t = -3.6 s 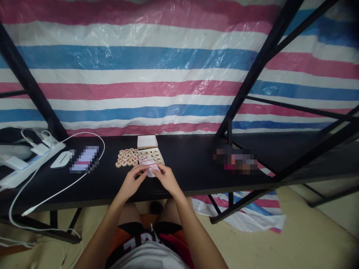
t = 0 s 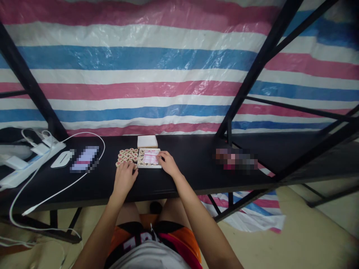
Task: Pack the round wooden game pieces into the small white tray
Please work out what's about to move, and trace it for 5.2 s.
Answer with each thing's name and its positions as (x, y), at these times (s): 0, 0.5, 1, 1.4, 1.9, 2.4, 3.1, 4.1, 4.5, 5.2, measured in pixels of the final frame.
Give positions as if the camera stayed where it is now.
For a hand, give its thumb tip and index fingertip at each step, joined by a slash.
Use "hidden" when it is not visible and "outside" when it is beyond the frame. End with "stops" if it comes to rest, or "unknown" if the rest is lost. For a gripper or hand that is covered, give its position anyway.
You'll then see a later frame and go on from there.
round wooden game piece: (135, 166) (135, 166) (147, 163) (157, 160) (157, 162) (157, 163) (158, 163) (158, 163) (158, 163) hidden
round wooden game piece: (118, 164) (118, 164) (118, 164) (118, 164) (118, 164) (118, 164) (119, 164) (125, 163) (123, 166) (138, 160)
left hand: (136, 169)/(135, 169) (134, 167)/(133, 168) (148, 164)/(148, 162) (140, 165)/(143, 163) (140, 168)/(144, 166) (141, 168)/(145, 168) (119, 169)/(118, 166) (127, 165)/(128, 161) (124, 168)/(124, 168) (138, 163)/(140, 160)
right hand: (159, 157)/(156, 158) (159, 157)/(157, 156) (151, 165)/(145, 160) (159, 160)/(155, 158) (158, 161)/(156, 160) (158, 163)/(157, 164) (161, 158)/(158, 160) (165, 162)/(157, 157) (164, 160)/(158, 156) (161, 160)/(157, 160)

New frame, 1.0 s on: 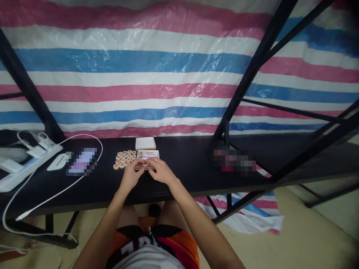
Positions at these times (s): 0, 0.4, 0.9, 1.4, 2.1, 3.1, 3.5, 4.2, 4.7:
round wooden game piece: (145, 165) (156, 162) (155, 164) (155, 165) (156, 165) (156, 165) (156, 165) hidden hidden
round wooden game piece: (116, 167) (116, 167) (116, 167) (116, 167) (117, 167) (123, 166) (121, 168) (137, 162) hidden
left hand: (146, 166)/(146, 164) (139, 168)/(141, 166) (139, 170)/(142, 168) (139, 170)/(143, 170) (117, 171)/(116, 169) (126, 167)/(126, 163) (122, 170)/(122, 170) (137, 165)/(138, 163) (130, 168)/(132, 167)
right hand: (149, 167)/(143, 163) (157, 162)/(154, 160) (156, 163)/(154, 162) (156, 165)/(156, 166) (159, 160)/(156, 162) (163, 164)/(155, 159) (162, 162)/(157, 158) (159, 162)/(155, 162) (160, 161)/(156, 163)

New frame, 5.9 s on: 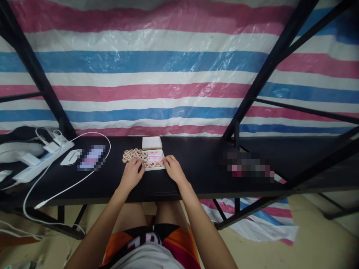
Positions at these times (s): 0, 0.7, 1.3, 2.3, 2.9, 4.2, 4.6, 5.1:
round wooden game piece: hidden (139, 163) (145, 161) (147, 165) hidden hidden hidden hidden
round wooden game piece: hidden hidden (125, 160) (124, 160) (143, 160) (146, 160) hidden hidden
round wooden game piece: hidden hidden hidden hidden hidden hidden (130, 159) (141, 157)
left hand: (143, 166)/(144, 163) (138, 167)/(140, 163) (144, 162)/(146, 161) (123, 163)/(124, 158) (144, 162)/(144, 160) (140, 156)/(140, 155) (131, 164)/(132, 159) (142, 158)/(143, 158)
right hand: (166, 161)/(162, 162) (165, 160)/(162, 162) (165, 160)/(162, 161) (153, 170)/(151, 165) (162, 159)/(159, 160) (162, 159)/(159, 161) (149, 167)/(147, 163) (172, 163)/(163, 159)

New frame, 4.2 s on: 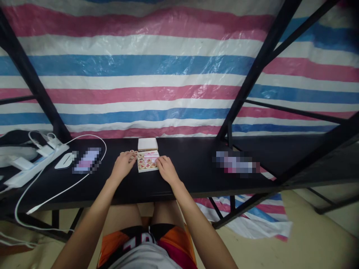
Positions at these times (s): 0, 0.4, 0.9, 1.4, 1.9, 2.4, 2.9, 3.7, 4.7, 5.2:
round wooden game piece: hidden (126, 162) (137, 158) (152, 162) (153, 163) hidden hidden hidden hidden hidden
round wooden game piece: hidden hidden hidden (121, 159) (122, 159) (130, 159) (153, 158) (154, 162) hidden hidden
left hand: (136, 158)/(136, 157) (127, 166)/(128, 161) (138, 160)/(139, 159) (153, 162)/(153, 164) (123, 160)/(124, 157) (129, 159)/(130, 160) (157, 161)/(154, 158) (129, 161)/(131, 157) (132, 162)/(132, 162) (140, 159)/(142, 158)
right hand: (158, 160)/(155, 162) (145, 169)/(143, 165) (167, 164)/(159, 160) (163, 162)/(157, 160) (159, 160)/(156, 162) (160, 160)/(157, 160) (157, 162)/(153, 159) (160, 162)/(157, 161) stops

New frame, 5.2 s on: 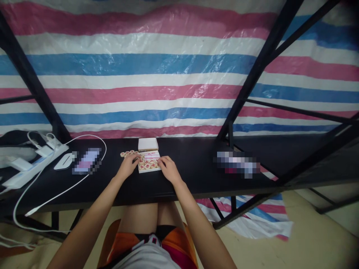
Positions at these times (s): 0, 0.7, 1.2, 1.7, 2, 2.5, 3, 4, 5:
left hand: (140, 159)/(142, 158) (140, 157)/(141, 156) (142, 160)/(144, 160) (143, 161)/(145, 159) (142, 160)/(143, 158) (130, 161)/(132, 158) (127, 161)/(127, 158) (147, 167)/(146, 164) (145, 165)/(146, 166)
right hand: (160, 161)/(157, 162) (160, 160)/(157, 162) (160, 160)/(157, 162) (160, 161)/(157, 162) (160, 161)/(156, 161) (158, 162)/(155, 163) (158, 162)/(156, 162) (152, 166)/(148, 162) (155, 167)/(151, 164)

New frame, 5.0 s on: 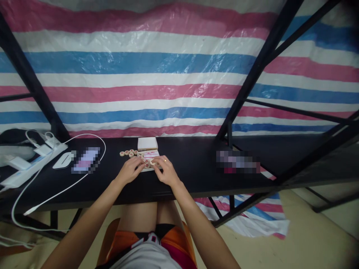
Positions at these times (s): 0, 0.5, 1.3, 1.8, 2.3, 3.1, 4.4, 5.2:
round wooden game piece: (134, 158) (134, 158) (134, 158) (134, 158) (134, 158) (134, 158) (135, 156) (146, 157)
left hand: (145, 165)/(145, 166) (140, 161)/(140, 161) (143, 162)/(144, 159) (143, 164)/(145, 161) (142, 162)/(144, 159) (129, 158)/(129, 154) (136, 156)/(138, 154) (147, 158)/(149, 158)
right hand: (155, 166)/(151, 163) (160, 159)/(157, 156) (158, 157)/(156, 155) (155, 156)/(154, 157) (153, 156)/(152, 158) (154, 156)/(154, 158) (160, 156)/(158, 156) (159, 155)/(157, 157)

